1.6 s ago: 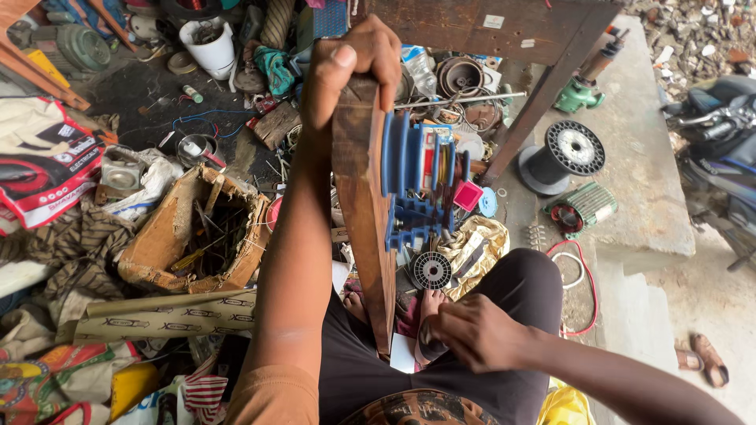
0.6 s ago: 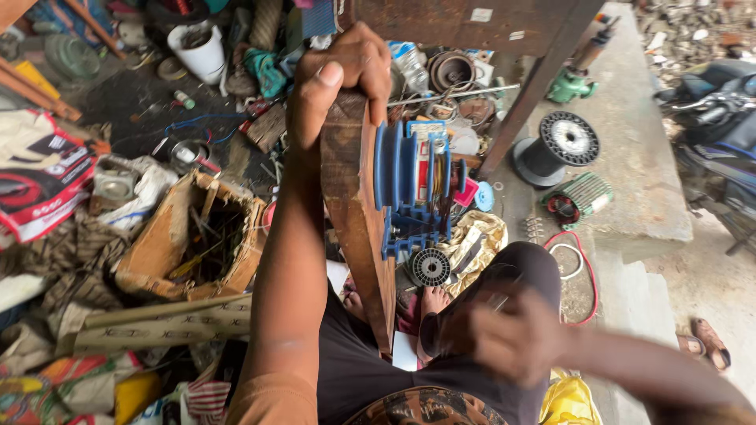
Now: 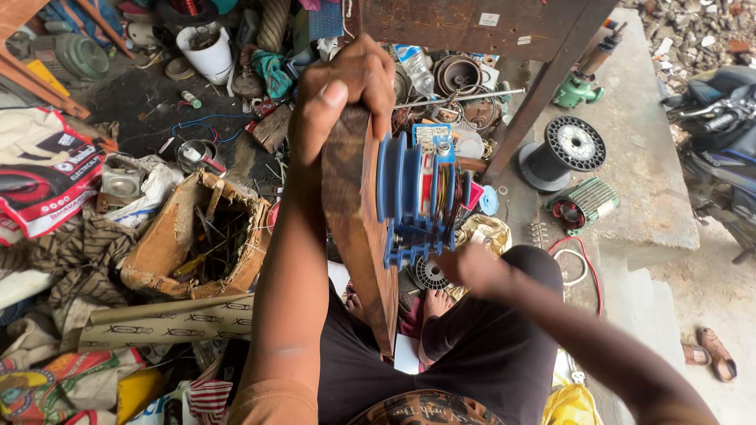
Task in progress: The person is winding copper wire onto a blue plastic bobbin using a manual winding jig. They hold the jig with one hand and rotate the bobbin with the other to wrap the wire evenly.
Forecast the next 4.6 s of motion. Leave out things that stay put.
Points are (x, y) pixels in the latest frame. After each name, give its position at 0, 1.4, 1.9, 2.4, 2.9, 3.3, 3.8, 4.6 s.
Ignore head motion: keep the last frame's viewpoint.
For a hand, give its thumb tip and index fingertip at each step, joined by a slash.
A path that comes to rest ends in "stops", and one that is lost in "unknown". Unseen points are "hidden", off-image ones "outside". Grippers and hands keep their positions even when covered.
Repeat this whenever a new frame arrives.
wooden winding jig with blue plastic bobbin: (380, 213) (394, 215) (376, 185) (388, 217) (377, 187) (393, 220) (378, 191) (368, 206)
copper wire: (444, 195) (456, 195) (444, 166) (463, 199) (446, 168) (472, 199) (449, 173) (441, 181)
left hand: (340, 83)/(377, 131) (360, 77)/(386, 122) (336, 39)/(370, 89) (357, 91)/(386, 132) (336, 44)/(375, 93) (367, 93)/(395, 132) (340, 52)/(374, 100) (320, 73)/(365, 119)
right hand: (443, 272)/(449, 263) (472, 137)/(455, 129) (453, 324)/(446, 319) (459, 162)/(445, 144) (477, 311)/(462, 300) (469, 148)/(464, 142) (455, 368)/(450, 361) (442, 310)/(437, 310)

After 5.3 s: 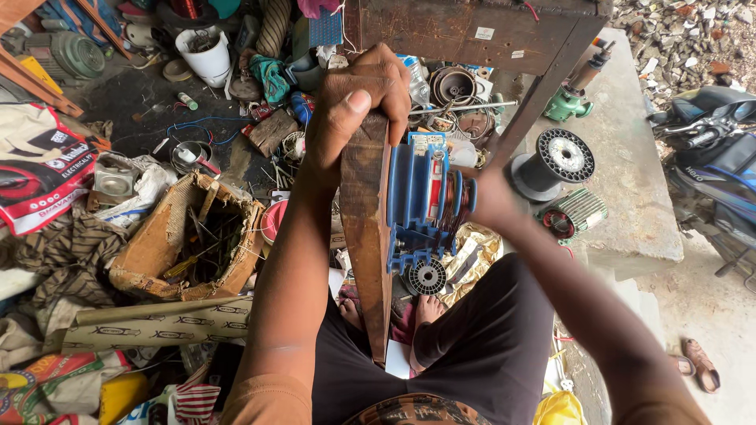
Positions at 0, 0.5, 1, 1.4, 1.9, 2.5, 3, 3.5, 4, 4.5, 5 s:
wooden winding jig with blue plastic bobbin: (387, 221) (382, 193) (381, 221) (373, 185) (391, 227) (365, 190) (390, 210) (381, 181) (387, 234) (375, 210) (387, 238)
copper wire: (452, 203) (442, 179) (445, 206) (436, 171) (453, 217) (426, 173) (449, 196) (443, 168) (457, 219) (439, 197) (447, 226)
left hand: (362, 95)/(384, 137) (349, 53)/(379, 101) (347, 89)/(376, 135) (339, 45)/(370, 91) (364, 108)/(388, 151) (325, 47)/(362, 94) (366, 76)/(390, 118) (352, 46)/(381, 91) (360, 119)/(390, 158) (338, 79)/(376, 129) (356, 128)/(383, 167)
right hand: (458, 204)/(456, 188) (477, 333)/(462, 325) (446, 207)/(444, 194) (442, 344)/(437, 334) (462, 142)/(454, 137) (455, 348)/(440, 334) (462, 160)/(446, 146) (459, 321)/(452, 311) (461, 177)/(450, 159) (460, 331)/(447, 318) (463, 165)/(451, 155)

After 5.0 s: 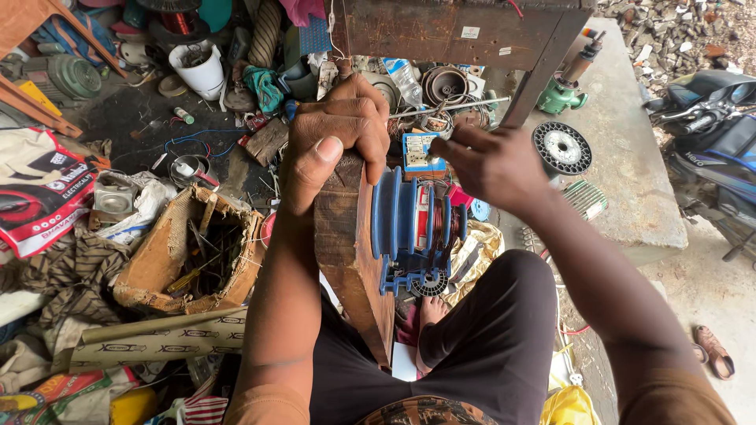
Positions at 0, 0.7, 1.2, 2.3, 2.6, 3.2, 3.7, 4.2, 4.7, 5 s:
wooden winding jig with blue plastic bobbin: (374, 244) (372, 222) (350, 241) (352, 211) (370, 233) (359, 202) (373, 243) (359, 206) (363, 235) (356, 207)
copper wire: (442, 227) (439, 200) (437, 209) (424, 186) (440, 208) (431, 176) (458, 218) (428, 183) (451, 203) (432, 181)
left hand: (334, 138)/(369, 174) (328, 90)/(368, 136) (299, 119)/(349, 157) (295, 79)/(346, 122) (332, 109)/(368, 149) (309, 65)/(352, 109) (340, 132)/(375, 162) (310, 67)/(352, 111) (323, 115)/(361, 149) (309, 73)/(349, 114)
right hand: (455, 165)/(441, 155) (465, 281)/(459, 275) (436, 286)/(442, 271) (446, 357)/(432, 347) (478, 188)/(468, 187) (444, 349)/(432, 338) (440, 195)/(435, 172) (461, 328)/(454, 318) (439, 239)/(432, 221) (456, 351)/(439, 340)

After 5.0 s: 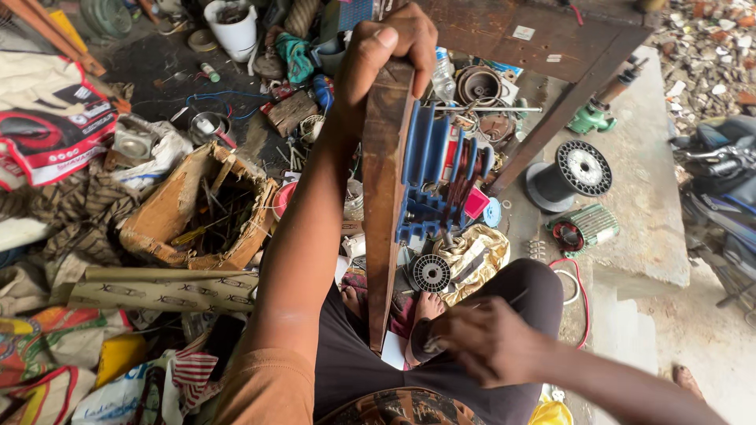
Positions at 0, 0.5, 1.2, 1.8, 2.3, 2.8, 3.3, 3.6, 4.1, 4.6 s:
wooden winding jig with blue plastic bobbin: (402, 183) (416, 207) (420, 196) (398, 176) (415, 217) (405, 182) (409, 209) (399, 178) (414, 209) (412, 193)
copper wire: (464, 175) (461, 198) (481, 189) (461, 169) (480, 213) (465, 178) (464, 209) (458, 175) (472, 206) (471, 189)
left hand: (388, 35)/(410, 88) (402, 57)/(418, 120) (421, 58)/(436, 107) (385, 31)/(407, 80) (410, 92)/(426, 133) (394, 36)/(415, 93) (400, 73)/(421, 124) (384, 35)/(410, 88) (404, 81)/(417, 128) (400, 54)/(420, 109)
right hand: (461, 346)/(446, 333) (481, 154)/(472, 145) (517, 179)/(509, 171) (457, 330)/(445, 317) (480, 165)/(471, 149) (478, 311)/(465, 301) (455, 238)/(454, 229) (457, 354)/(444, 338) (477, 193)/(478, 185) (494, 277)/(473, 273)

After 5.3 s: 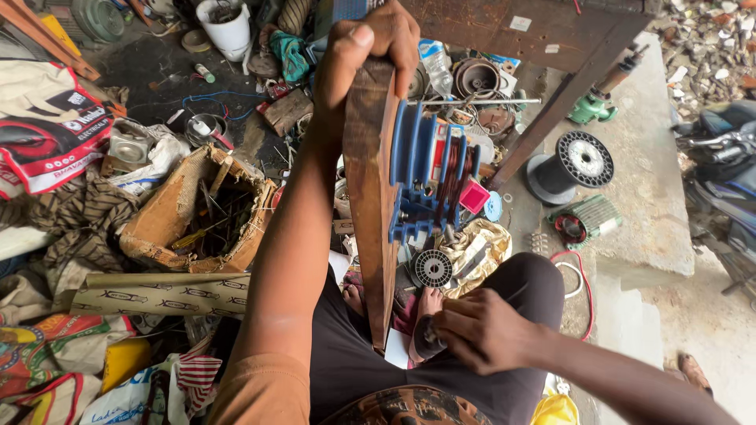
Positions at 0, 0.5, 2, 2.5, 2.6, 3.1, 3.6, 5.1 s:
wooden winding jig with blue plastic bobbin: (391, 183) (418, 226) (414, 197) (394, 203) (396, 191) (414, 228) (392, 183) (400, 224)
copper wire: (455, 174) (481, 218) (473, 186) (461, 190) (459, 179) (479, 218) (454, 173) (470, 206)
left hand: (364, 35)/(394, 89) (406, 103)/(422, 144) (397, 49)/(419, 104) (377, 65)/(406, 118) (373, 47)/(401, 99) (409, 107)/(423, 146) (370, 36)/(400, 93) (385, 92)/(405, 140)
right hand: (451, 335)/(445, 327) (495, 143)/(484, 129) (508, 260)/(517, 258) (452, 286)/(441, 274) (446, 327)/(443, 322) (495, 150)/(486, 136) (473, 339)/(463, 329) (461, 270)/(454, 259)

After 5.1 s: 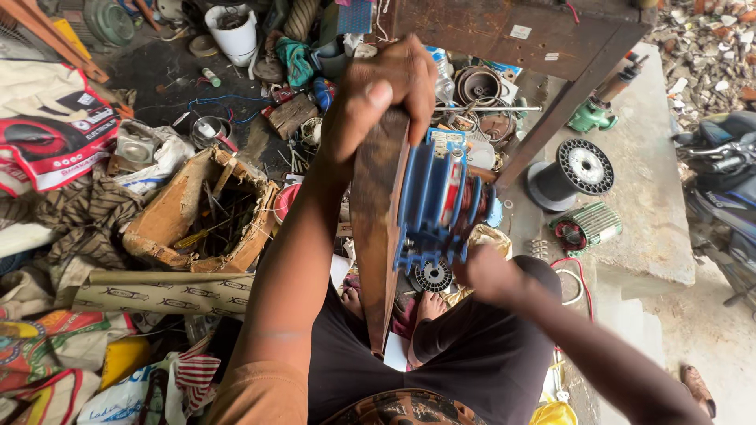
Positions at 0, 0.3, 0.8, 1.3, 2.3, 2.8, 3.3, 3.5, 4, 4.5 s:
wooden winding jig with blue plastic bobbin: (398, 216) (398, 190) (419, 217) (428, 212) (473, 224) (414, 187) (408, 183) (412, 191) (407, 195) (387, 178)
copper wire: (470, 208) (463, 187) (486, 209) (517, 190) (500, 188) (490, 186) (475, 181) (474, 187) (451, 198) (453, 175)
left hand: (386, 86)/(404, 135) (384, 52)/(406, 108) (415, 85)/(433, 125) (436, 90)/(440, 123) (525, 108)/(478, 132) (418, 72)/(433, 110) (400, 51)/(421, 95) (408, 55)/(427, 99) (393, 67)/(407, 116) (370, 40)/(395, 89)
right hand: (460, 271)/(453, 260) (469, 343)/(455, 331) (525, 144)/(501, 137) (480, 202)/(484, 182) (492, 259)/(495, 249) (446, 287)/(445, 281) (469, 324)/(463, 319) (497, 238)/(502, 241) (475, 157)/(457, 138) (439, 320)/(435, 311)

